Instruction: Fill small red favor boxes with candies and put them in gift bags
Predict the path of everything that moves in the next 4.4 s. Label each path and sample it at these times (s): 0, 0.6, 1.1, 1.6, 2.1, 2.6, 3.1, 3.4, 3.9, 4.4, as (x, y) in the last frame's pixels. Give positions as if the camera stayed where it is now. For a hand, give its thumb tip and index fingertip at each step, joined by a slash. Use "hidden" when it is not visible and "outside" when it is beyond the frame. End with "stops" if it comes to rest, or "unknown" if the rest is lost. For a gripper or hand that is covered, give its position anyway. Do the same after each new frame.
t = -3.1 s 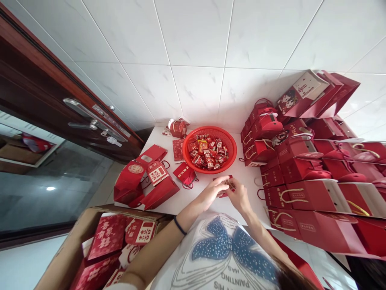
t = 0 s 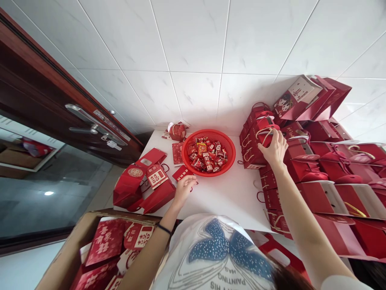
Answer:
small red favor box with red cord handles: (182, 173) (184, 174) (184, 175) (188, 178) (212, 196) (211, 196) (209, 198) (210, 194) stops
left hand: (196, 180)/(196, 179) (189, 189)/(188, 173) (184, 186)/(185, 171) (187, 189)/(190, 184) (202, 186)/(206, 181) (204, 197)/(203, 183) (200, 204)/(200, 186) (200, 198)/(200, 184) (196, 172)/(199, 170) (203, 168)/(206, 164)
right hand: (258, 144)/(271, 129) (236, 166)/(239, 156) (219, 189)/(217, 181) (217, 194)/(213, 185) (211, 198)/(206, 189) (218, 199)/(218, 189) (215, 195)/(217, 188) (216, 202)/(216, 186) (222, 187)/(222, 177) (224, 184)/(222, 180)

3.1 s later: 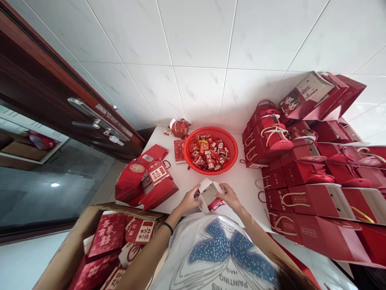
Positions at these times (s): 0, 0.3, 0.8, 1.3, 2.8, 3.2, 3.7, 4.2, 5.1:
left hand: (201, 202)/(201, 183) (200, 196)/(201, 181) (197, 170)/(200, 168) (205, 165)/(207, 162) (210, 166)/(209, 161) (217, 166)/(216, 168) (202, 166)/(203, 165) (201, 169)/(203, 168) (205, 168)/(206, 165)
right hand: (216, 193)/(218, 187) (217, 200)/(216, 184) (223, 186)/(224, 176) (225, 182)/(223, 179) (227, 169)/(228, 173) (229, 169)/(229, 170) (230, 170)/(229, 171) (229, 171)/(229, 171) (233, 175)/(232, 173)

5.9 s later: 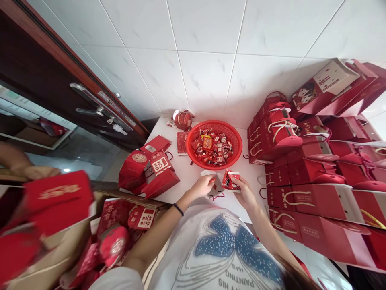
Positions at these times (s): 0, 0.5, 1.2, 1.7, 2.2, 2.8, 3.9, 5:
handful of red wrapped candies: (231, 180) (217, 183) (211, 186) (211, 188) (212, 188) hidden hidden hidden
left hand: (212, 181)/(218, 181) (201, 189)/(204, 182) (200, 191)/(206, 183) (201, 191)/(206, 183) (199, 192)/(204, 182) (204, 196)/(212, 193) (213, 190)/(215, 176) (212, 181)/(210, 174)
right hand: (230, 177)/(229, 175) (217, 181)/(217, 181) (213, 182)/(212, 176) (215, 190)/(209, 193) (219, 195)/(216, 187) (222, 191)/(225, 179) (220, 195)/(217, 188) (230, 184)/(230, 182)

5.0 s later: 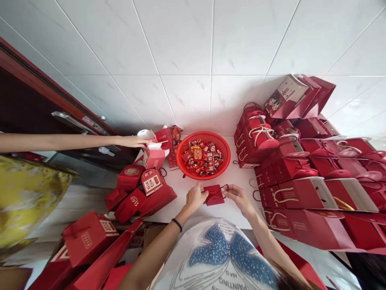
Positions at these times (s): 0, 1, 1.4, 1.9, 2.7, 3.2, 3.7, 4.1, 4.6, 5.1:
small red favor box with red cord handles: (213, 195) (247, 178) (247, 173) (244, 172) (249, 172) stops
red favor box with white flaps and printed label: (155, 155) (155, 155) (155, 155) (155, 155) (155, 155) (155, 155) (159, 158) (157, 157) (152, 165) (204, 193)
left hand: (206, 191)/(204, 185) (218, 187)/(219, 185) (204, 188)/(204, 187) (205, 190)/(206, 190) (202, 192)/(204, 191) (163, 183)/(165, 180) (161, 162)/(160, 158) (150, 158)/(150, 157) (133, 160)/(133, 157) (193, 175)/(192, 176)
right hand: (222, 192)/(223, 190) (255, 168)/(253, 170) (253, 164)/(254, 165) (240, 177)/(246, 171) (246, 178)/(254, 170) (247, 176)/(255, 169) (228, 185)/(225, 179) (234, 186)/(231, 182) (229, 183)/(225, 182) (228, 178)/(225, 179)

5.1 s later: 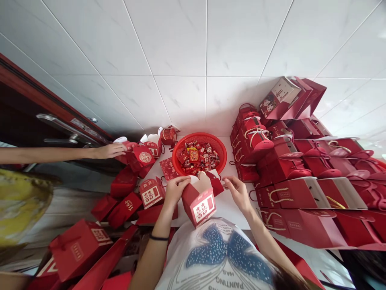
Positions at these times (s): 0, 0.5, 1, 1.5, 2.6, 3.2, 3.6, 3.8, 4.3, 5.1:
red favor box with white flaps and printed label: (199, 200) (162, 197) (146, 190) (125, 191) (211, 201) (209, 201) (207, 199) (206, 198) (208, 195) (208, 195)
left hand: (189, 178)/(189, 178) (153, 181)/(154, 179) (134, 180)/(135, 175) (107, 181)/(109, 176) (206, 200)/(207, 186) (197, 206)/(202, 187) (198, 206)/(199, 187) (196, 202)/(196, 186) (195, 165)/(198, 162) (217, 166)/(213, 174)
right hand: (224, 180)/(221, 181) (207, 196)/(207, 194) (209, 193)/(209, 193) (209, 195)/(209, 194) (221, 194)/(218, 186) (218, 197)/(217, 189) (211, 208)/(212, 185) (210, 198)/(213, 182) (219, 181)/(216, 178) (214, 171)/(213, 168)

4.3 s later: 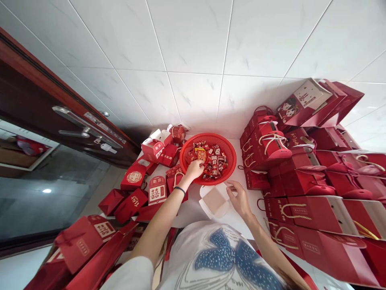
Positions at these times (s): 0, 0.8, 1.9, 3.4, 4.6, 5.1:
red favor box with white flaps and printed label: (215, 201) (215, 201) (215, 201) (218, 200) (220, 206) (221, 205)
handful of red wrapped candies: hidden (228, 171) (233, 185) (241, 193) (220, 206) (223, 209)
left hand: (202, 167)/(205, 164) (227, 171)/(222, 179) (222, 176)/(223, 173) (209, 202)/(213, 196) (216, 191)/(218, 188) (222, 198)/(222, 200)
right hand: (228, 187)/(225, 183) (224, 177)/(222, 173) (231, 181)/(229, 182) (235, 194)/(234, 190) (221, 211)/(218, 208) (220, 204)/(219, 196)

